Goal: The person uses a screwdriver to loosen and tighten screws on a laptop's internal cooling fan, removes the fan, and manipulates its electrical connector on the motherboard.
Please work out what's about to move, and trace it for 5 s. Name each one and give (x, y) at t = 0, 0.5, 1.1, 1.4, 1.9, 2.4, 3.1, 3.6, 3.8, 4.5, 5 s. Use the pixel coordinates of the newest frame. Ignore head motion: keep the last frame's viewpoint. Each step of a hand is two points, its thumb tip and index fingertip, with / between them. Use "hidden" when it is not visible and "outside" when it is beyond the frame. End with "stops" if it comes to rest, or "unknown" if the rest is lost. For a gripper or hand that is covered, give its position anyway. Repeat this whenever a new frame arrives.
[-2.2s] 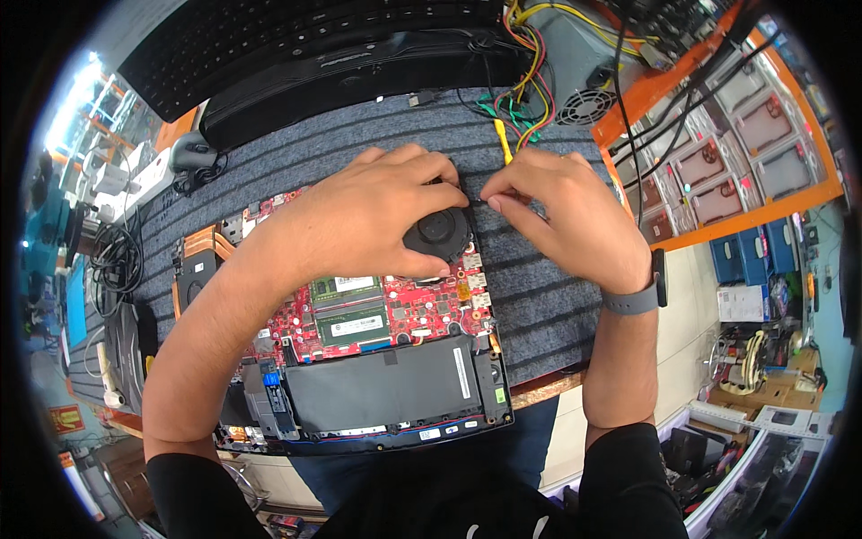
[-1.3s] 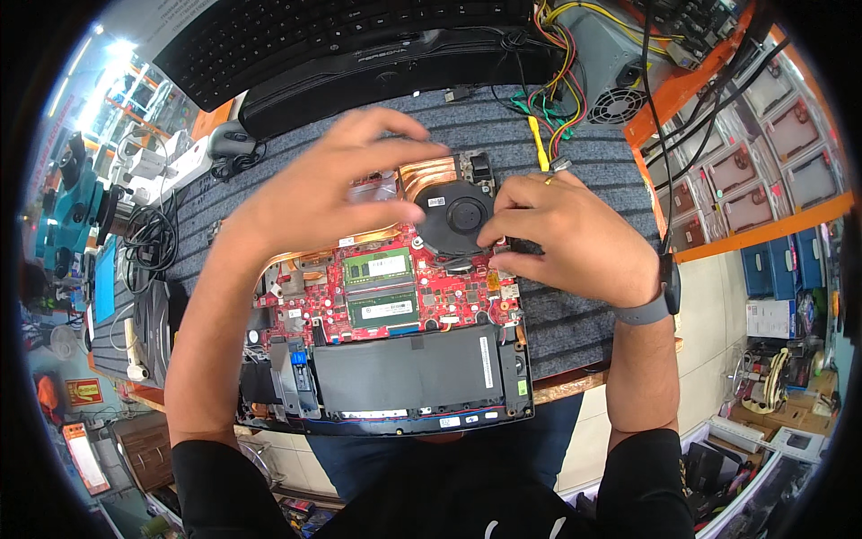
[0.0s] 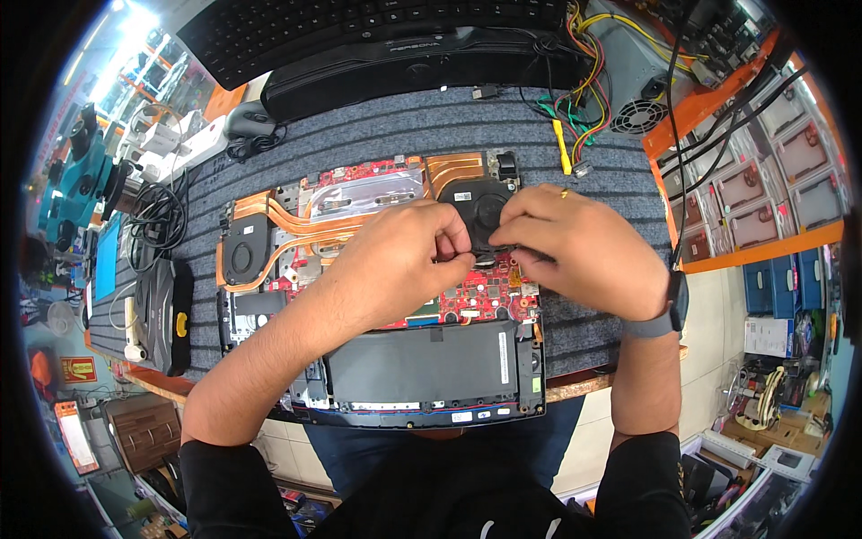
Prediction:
black-handled screwdriver: hidden hidden (588, 213) (613, 232) (600, 92) (510, 62) (418, 116) (346, 128) (220, 177) (197, 192) (195, 199)
left hand: (464, 263)/(450, 251) (468, 262)/(476, 240) (365, 229)/(381, 181) (217, 180)/(226, 165) (245, 200)/(256, 187) (209, 207)/(248, 205) (208, 196)/(256, 203) (221, 176)/(271, 190) (193, 172)/(260, 174) (186, 166)/(251, 159) (188, 165)/(254, 152)
right hand: (520, 256)/(508, 240) (535, 242)/(514, 236) (585, 237)/(586, 191) (629, 263)/(631, 217) (600, 75)/(617, 62) (503, 73)/(498, 37) (407, 140)/(425, 95) (340, 152)/(355, 76) (217, 191)/(218, 161) (182, 198)/(199, 169) (181, 206)/(195, 174)

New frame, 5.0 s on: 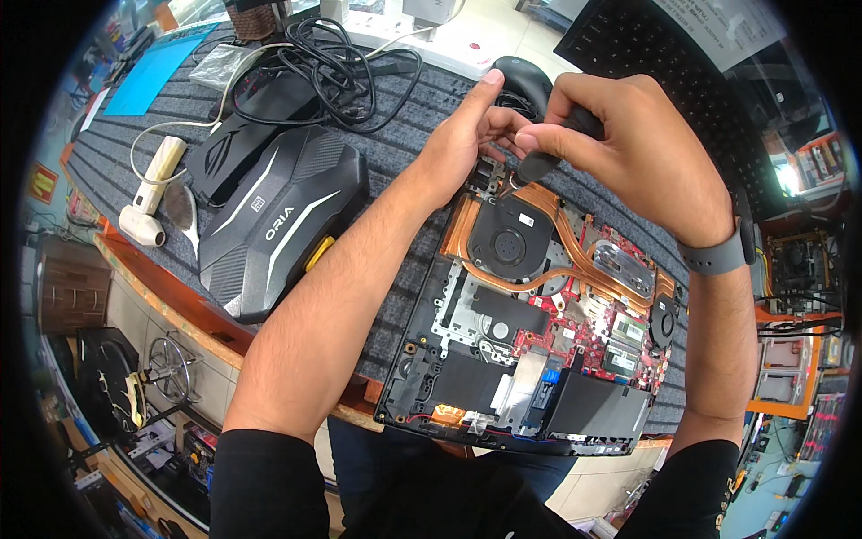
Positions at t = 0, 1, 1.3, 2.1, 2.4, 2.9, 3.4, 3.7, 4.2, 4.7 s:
black-handled screwdriver: (551, 151) (544, 153) (535, 155) (542, 144) (540, 155) (536, 154) (533, 162) (540, 144) (538, 151) (578, 238)
left hand: (489, 72)/(540, 131) (496, 73)/(539, 130) (492, 68)/(541, 128) (448, 78)/(477, 92) (401, 65)/(399, 51) (476, 181)/(487, 172) (489, 198)/(482, 181) (492, 199)/(482, 185) (493, 198)/(483, 183) (487, 162)/(483, 151)
right hand: (528, 135)/(565, 126) (529, 158)/(543, 130) (528, 157)/(537, 141) (505, 146)/(525, 134) (541, 145)/(555, 133) (532, 131)/(550, 128) (534, 154)/(535, 130) (521, 153)/(529, 134) (530, 153)/(537, 130) (579, 244)/(588, 216)

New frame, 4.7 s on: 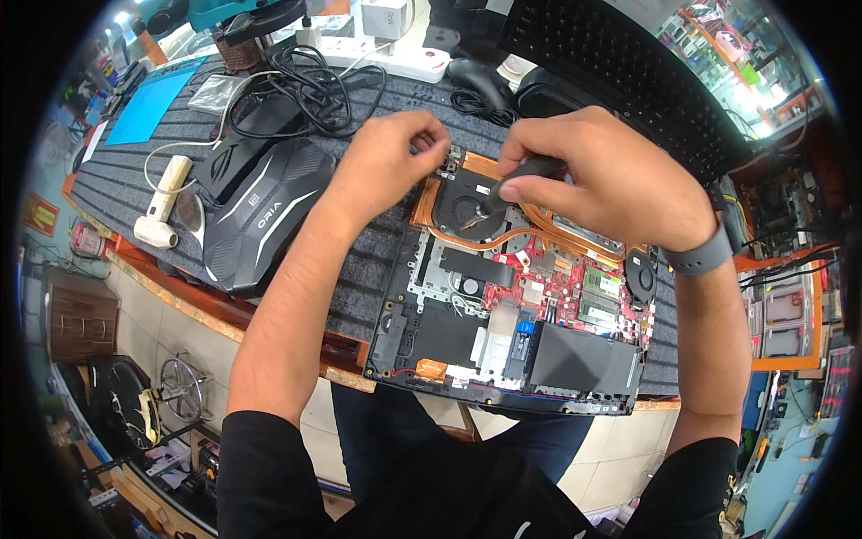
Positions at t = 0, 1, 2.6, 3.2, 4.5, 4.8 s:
black-handled screwdriver: (515, 187) (448, 205) (472, 183) (467, 184) (524, 219) (530, 219)
left hand: (446, 148)/(441, 140) (387, 101)/(386, 91) (431, 223)/(438, 201) (439, 229)/(443, 207) (415, 155)/(421, 140) (418, 154)/(424, 142)
right hand: (515, 191)/(522, 169) (454, 213)/(450, 191) (465, 189)/(469, 167) (474, 183)/(470, 164) (512, 227)/(536, 212) (541, 216)/(544, 200)

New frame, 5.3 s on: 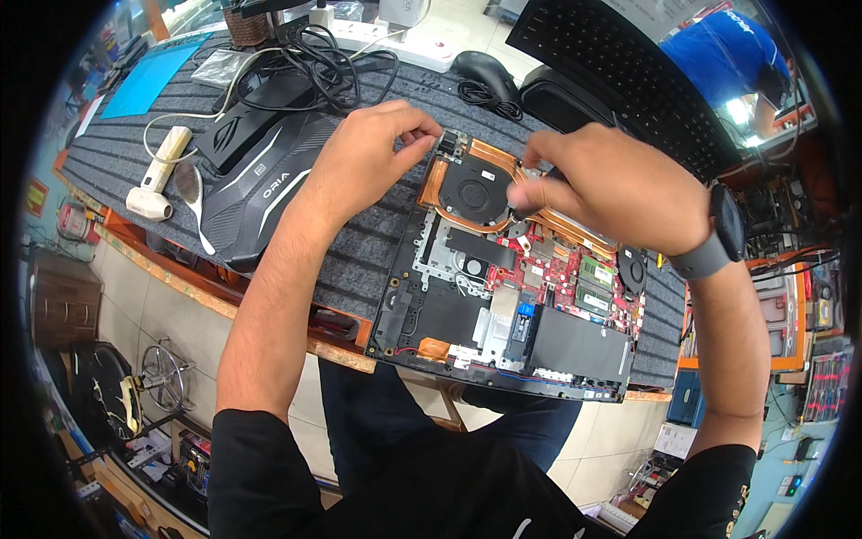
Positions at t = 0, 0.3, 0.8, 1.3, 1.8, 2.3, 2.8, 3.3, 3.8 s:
black-handled screwdriver: (536, 197) (536, 204) (537, 198) (539, 195) (542, 205) (551, 176) (633, 157) (684, 235) (658, 254)
left hand: (430, 139)/(433, 128) (427, 138)/(435, 127) (432, 147)/(437, 134) (445, 167)/(455, 156) (453, 185)/(463, 172) (467, 204)/(478, 193) (424, 131)/(428, 120) (381, 97)/(385, 92) (411, 58)/(411, 49)
right hand: (538, 203)/(540, 187) (539, 206)/(537, 183) (538, 194)/(548, 184) (532, 190)/(554, 186) (559, 209)/(552, 190) (567, 191)/(547, 173) (647, 182)/(643, 158) (688, 247)/(689, 235) (661, 264)/(665, 258)

